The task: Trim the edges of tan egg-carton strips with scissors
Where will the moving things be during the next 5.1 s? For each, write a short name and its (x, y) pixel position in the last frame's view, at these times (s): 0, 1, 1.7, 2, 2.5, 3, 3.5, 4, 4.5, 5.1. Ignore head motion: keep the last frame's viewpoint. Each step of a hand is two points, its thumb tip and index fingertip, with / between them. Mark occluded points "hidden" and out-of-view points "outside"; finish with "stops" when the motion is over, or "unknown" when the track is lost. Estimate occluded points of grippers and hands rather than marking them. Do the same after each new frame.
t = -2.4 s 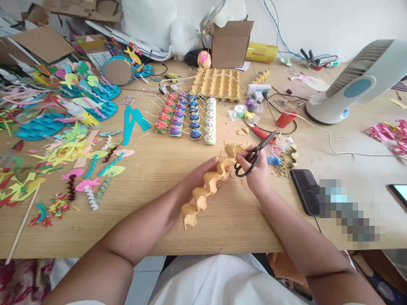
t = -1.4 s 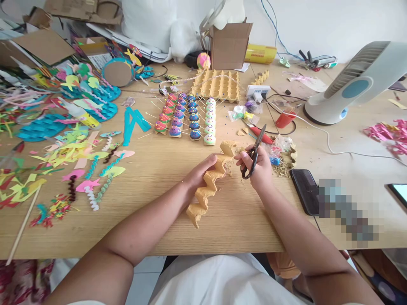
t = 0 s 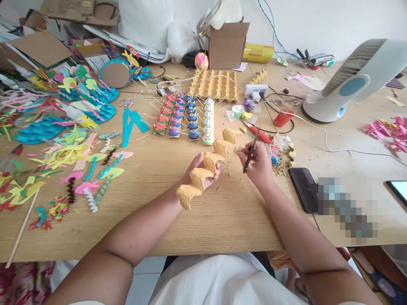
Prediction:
tan egg-carton strip: (211, 164) (202, 156) (202, 156) (202, 156) (219, 162) (224, 160) (234, 150) (225, 143) stops
black-handled scissors: (252, 150) (238, 154) (238, 154) (243, 154) (244, 155) (245, 154) (257, 148) (253, 150) (235, 160) (234, 160)
left hand: (202, 149)/(214, 159) (197, 143)/(214, 154) (197, 142)/(214, 155) (198, 144)/(214, 156) (220, 156)/(222, 147) (219, 158)/(221, 145) (225, 162)/(231, 158) (219, 159)/(225, 152) (212, 149)/(220, 152) (208, 146)/(215, 154)
right hand: (236, 154)/(245, 148) (232, 157)/(238, 152) (234, 156)/(239, 153) (234, 155)/(241, 155) (229, 161)/(238, 157) (230, 159)/(237, 154) (240, 152)/(248, 147) (238, 152)/(244, 147) (228, 165)/(231, 157) (231, 163)/(231, 156)

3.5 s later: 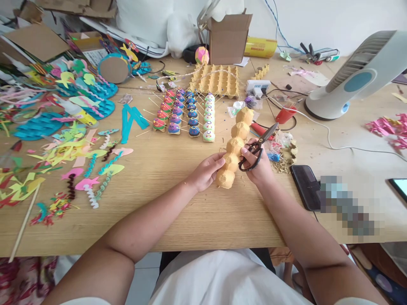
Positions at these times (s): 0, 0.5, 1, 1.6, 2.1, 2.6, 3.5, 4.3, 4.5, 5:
tan egg-carton strip: (235, 147) (226, 140) (223, 137) (224, 139) stops
black-handled scissors: (259, 145) (254, 147) (236, 157) (236, 157) (237, 157) (247, 152) (241, 155) stops
left hand: (226, 159)/(232, 155) (220, 156)/(226, 149) (213, 146)/(221, 149) (209, 143)/(216, 151) (209, 146)/(216, 151) (211, 145)/(217, 150) (207, 144)/(216, 150) stops
right hand: (241, 149)/(250, 144) (239, 149)/(245, 144) (229, 163)/(232, 154) (232, 160)/(232, 154) (238, 158)/(234, 153) (236, 155)/(240, 153) (236, 157)/(237, 149) (239, 158)/(236, 151) (241, 158)/(236, 151) (243, 157)/(238, 152)

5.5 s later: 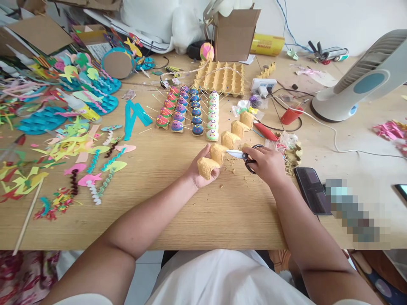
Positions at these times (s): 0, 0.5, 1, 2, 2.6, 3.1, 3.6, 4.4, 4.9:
tan egg-carton strip: (228, 141) (228, 141) (229, 137) (230, 132) (232, 121) (211, 107) (229, 113) (228, 144) (222, 147)
black-handled scissors: (244, 156) (247, 153) (246, 158) (248, 156) (254, 151) (236, 161) (249, 154) (244, 161) (247, 155)
left hand: (210, 144)/(218, 148) (215, 146)/(220, 151) (218, 150)/(226, 145) (223, 150)/(225, 143) (229, 157)/(231, 144) (218, 149)/(216, 136) (228, 157)/(220, 140) (225, 156)/(223, 142) (225, 156)/(220, 145)
right hand: (247, 157)/(242, 152) (237, 157)/(244, 149) (229, 167)/(237, 157) (231, 161)/(239, 156) (236, 156)/(245, 149) (230, 167)/(232, 164) (234, 157)/(241, 155) (225, 171)/(237, 161) (232, 164)/(240, 155)

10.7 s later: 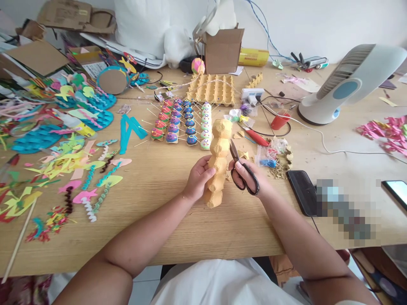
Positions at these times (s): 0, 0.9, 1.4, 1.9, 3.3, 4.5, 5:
black-handled scissors: (239, 164) (239, 164) (239, 165) (239, 164) (251, 157) (235, 165) (238, 165)
left hand: (215, 168)/(217, 159) (215, 168)/(217, 158) (215, 169)/(217, 159) (215, 169)/(217, 159) (214, 164)/(220, 158) (205, 153)/(214, 160) (205, 154)/(214, 161)
right hand: (234, 161)/(232, 171) (228, 165)/(233, 170) (228, 164)/(233, 170) (228, 166)/(233, 171) (237, 155)/(241, 157) (231, 169)/(233, 160) (236, 165)/(235, 159)

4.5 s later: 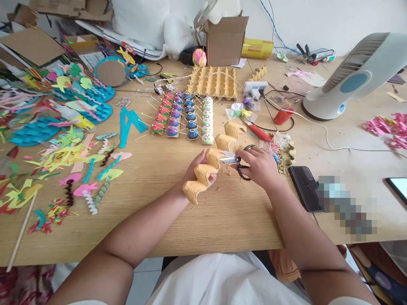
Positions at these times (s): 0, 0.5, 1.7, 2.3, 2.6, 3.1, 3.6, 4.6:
tan egg-carton strip: (214, 158) (214, 159) (221, 156) (231, 143) (222, 141) stops
black-handled scissors: (237, 160) (239, 160) (243, 157) (256, 152) (244, 155) (238, 159) (239, 157) (238, 155)
left hand: (206, 148)/(215, 155) (207, 148)/(216, 155) (218, 154)/(222, 146) (226, 163)/(228, 152) (213, 153)/(220, 154) (211, 146)/(218, 155) (208, 145)/(214, 153) (209, 150)/(217, 154)
right hand: (233, 164)/(235, 154) (238, 160)/(237, 154) (227, 164)/(233, 156) (238, 152)/(247, 149) (232, 159)/(238, 151) (235, 162)/(232, 154) (236, 161)/(235, 155) (230, 160)/(234, 151)

